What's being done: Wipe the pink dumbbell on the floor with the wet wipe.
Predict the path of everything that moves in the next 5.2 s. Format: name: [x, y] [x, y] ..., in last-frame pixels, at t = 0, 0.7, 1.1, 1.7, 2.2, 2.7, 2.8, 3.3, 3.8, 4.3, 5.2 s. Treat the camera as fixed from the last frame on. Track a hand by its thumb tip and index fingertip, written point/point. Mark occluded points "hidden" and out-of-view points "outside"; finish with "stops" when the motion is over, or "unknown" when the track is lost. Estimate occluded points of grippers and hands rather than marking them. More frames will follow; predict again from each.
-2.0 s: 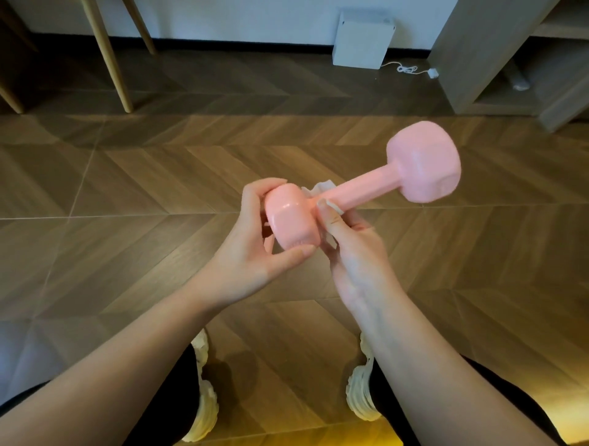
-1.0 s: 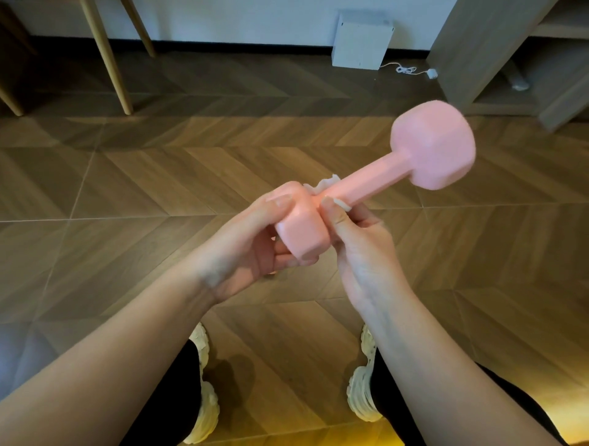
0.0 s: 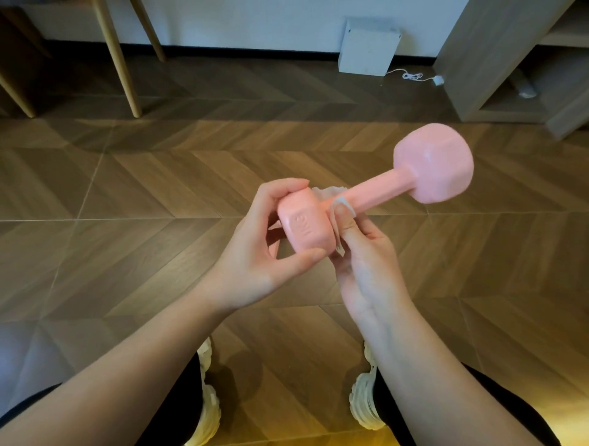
pink dumbbell: [367, 194] [359, 203] [344, 195] [357, 191] [356, 203] [363, 189] [364, 186] [353, 205] [358, 195] [357, 204] [353, 193]
white wet wipe: [338, 208] [386, 201] [340, 191] [336, 202] [381, 200] [340, 198] [342, 197] [375, 202] [338, 206] [379, 200] [332, 208]
left hand: [325, 251]/[308, 187] [309, 239]/[306, 196] [286, 209]/[325, 249] [307, 213]/[305, 205] [315, 264]/[306, 195] [324, 242]/[306, 181] [315, 231]/[308, 192] [291, 202]/[324, 235] [323, 244]/[307, 200] [324, 256]/[308, 202] [286, 213]/[319, 220]
right hand: [338, 209]/[324, 198] [397, 176]/[377, 176] [331, 197]/[319, 188] [340, 198]/[324, 189] [389, 177]/[373, 177] [333, 202]/[317, 194] [336, 200]/[318, 195] [389, 176]/[373, 170] [334, 206]/[316, 199] [386, 175]/[376, 170] [316, 211]/[298, 211]

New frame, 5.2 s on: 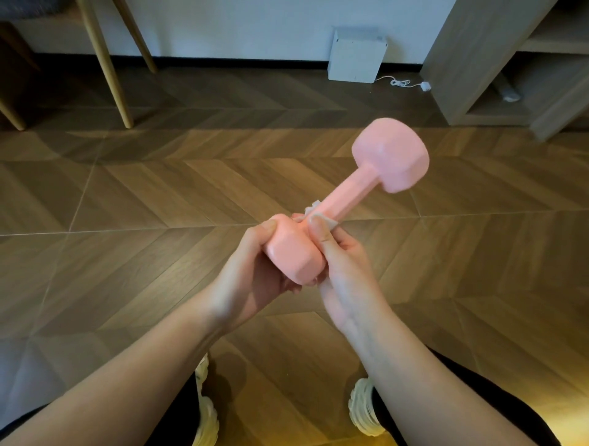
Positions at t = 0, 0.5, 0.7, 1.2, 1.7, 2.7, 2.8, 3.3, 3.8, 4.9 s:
pink dumbbell: [342, 200] [338, 213] [340, 222] [343, 219] [332, 202] [335, 222] [332, 218] [317, 202] [332, 224] [330, 235]
white wet wipe: [322, 216] [338, 221] [360, 221] [365, 213] [308, 208] [355, 214] [353, 215] [342, 212] [368, 204] [326, 232]
left hand: [278, 222]/[311, 228] [318, 261]/[289, 217] [313, 279]/[291, 215] [305, 247]/[296, 246] [282, 221]/[309, 230] [305, 260]/[284, 230] [298, 250]/[280, 226] [274, 230]/[276, 220] [297, 252]/[283, 232] [300, 264]/[281, 237]
right hand: [306, 219]/[289, 220] [344, 199]/[328, 198] [368, 191]/[354, 197] [372, 182]/[350, 184] [311, 208]/[287, 216] [363, 192]/[342, 194] [366, 193]/[341, 192] [341, 218]/[329, 191] [355, 199]/[342, 202] [333, 221]/[322, 219]

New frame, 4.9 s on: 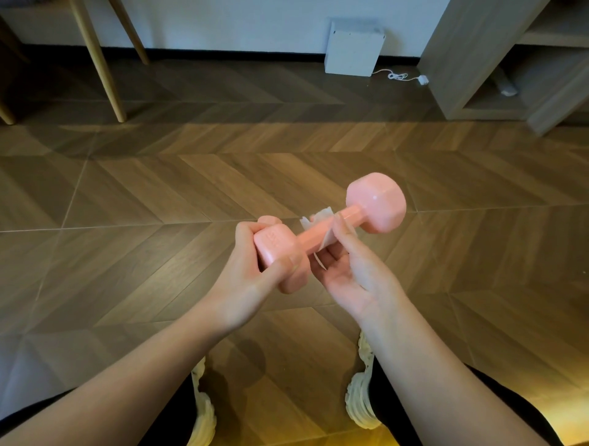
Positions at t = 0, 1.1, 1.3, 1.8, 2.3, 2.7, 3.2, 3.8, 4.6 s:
pink dumbbell: [327, 231] [328, 228] [326, 224] [328, 214] [326, 222] [335, 224] [345, 222] [335, 230] [342, 230]
white wet wipe: [322, 228] [339, 218] [333, 223] [333, 218] [333, 232] [355, 219] [357, 220] [343, 229] [352, 229]
left hand: [296, 261]/[277, 233] [289, 239]/[296, 238] [289, 239]/[295, 245] [280, 219]/[322, 248] [275, 221]/[308, 247] [310, 277]/[292, 219] [315, 275]/[305, 211] [302, 239]/[302, 225] [310, 280]/[296, 214]
right hand: [329, 216]/[318, 215] [351, 201]/[336, 204] [349, 200]/[327, 203] [352, 193]/[326, 192] [329, 195]/[329, 207] [361, 186]/[355, 189] [360, 189]/[360, 197] [342, 195]/[346, 209] [358, 201]/[363, 205]

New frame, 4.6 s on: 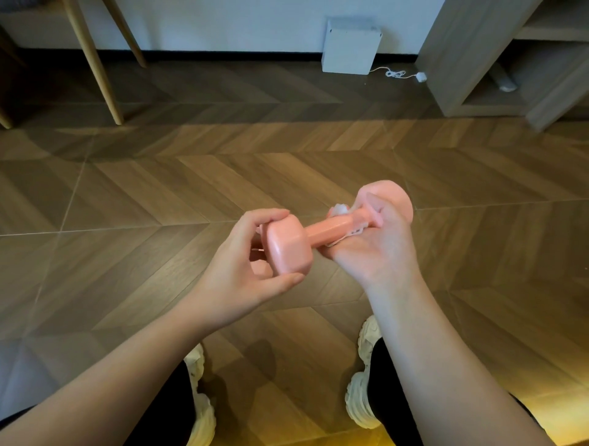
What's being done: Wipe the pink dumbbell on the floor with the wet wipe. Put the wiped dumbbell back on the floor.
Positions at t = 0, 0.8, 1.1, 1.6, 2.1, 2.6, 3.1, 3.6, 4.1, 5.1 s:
pink dumbbell: [335, 229] [336, 238] [327, 250] [312, 253] [368, 212] [521, 64] [531, 34] [484, 84] [440, 99] [431, 106]
pink dumbbell: [262, 247] [262, 247] [262, 247] [265, 245] [331, 191] [497, 20] [506, 12] [471, 70] [429, 92] [420, 100]
white wet wipe: [346, 228] [324, 236] [318, 252] [306, 255] [360, 216] [516, 63] [529, 36] [483, 84] hidden hidden
left hand: [302, 280]/[288, 214] [315, 270]/[300, 262] [273, 252]/[270, 256] [267, 242]/[264, 250] [324, 197]/[324, 202] [469, 49]/[477, 50] [491, 25]/[491, 35] [467, 72]/[464, 81] [424, 97]/[429, 99] [420, 95]/[418, 104]
right hand: [351, 199]/[357, 204] [326, 232]/[317, 235] [319, 248]/[317, 250] [306, 248]/[305, 253] [363, 207]/[360, 213] [515, 52]/[510, 62] [526, 32]/[527, 28] [485, 77]/[480, 83] [439, 96]/[439, 98] [435, 101]/[433, 108]

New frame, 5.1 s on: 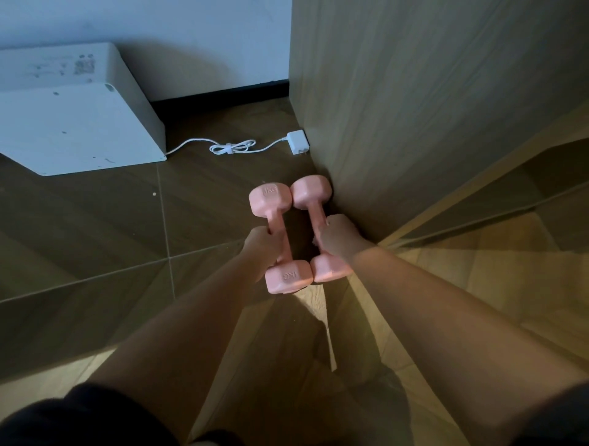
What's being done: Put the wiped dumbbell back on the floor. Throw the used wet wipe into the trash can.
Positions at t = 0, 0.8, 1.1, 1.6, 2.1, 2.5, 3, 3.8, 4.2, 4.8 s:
white wet wipe: hidden hidden hidden [361, 270] [484, 372] hidden hidden hidden hidden hidden
left hand: [279, 227]/[281, 241] [297, 285]/[303, 259] [300, 284]/[306, 260] [300, 291]/[297, 243] [406, 318]/[416, 366] unknown
right hand: [322, 226]/[322, 235] [342, 268]/[332, 253] [344, 260]/[332, 248] [366, 272]/[352, 247] [520, 359]/[504, 325] unknown

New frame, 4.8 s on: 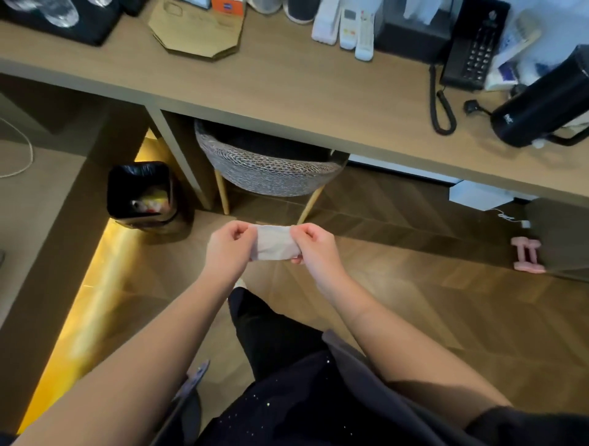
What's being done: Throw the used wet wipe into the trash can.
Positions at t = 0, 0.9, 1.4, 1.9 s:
white wet wipe: [275, 242] [97, 135] [100, 186] [139, 197]
left hand: [251, 230]/[257, 233] [79, 119]/[85, 124] [94, 169]/[97, 175] [130, 188]/[133, 189]
right hand: [293, 229]/[286, 236] [116, 141]/[111, 138] [113, 189]/[115, 189] [148, 198]/[153, 199]

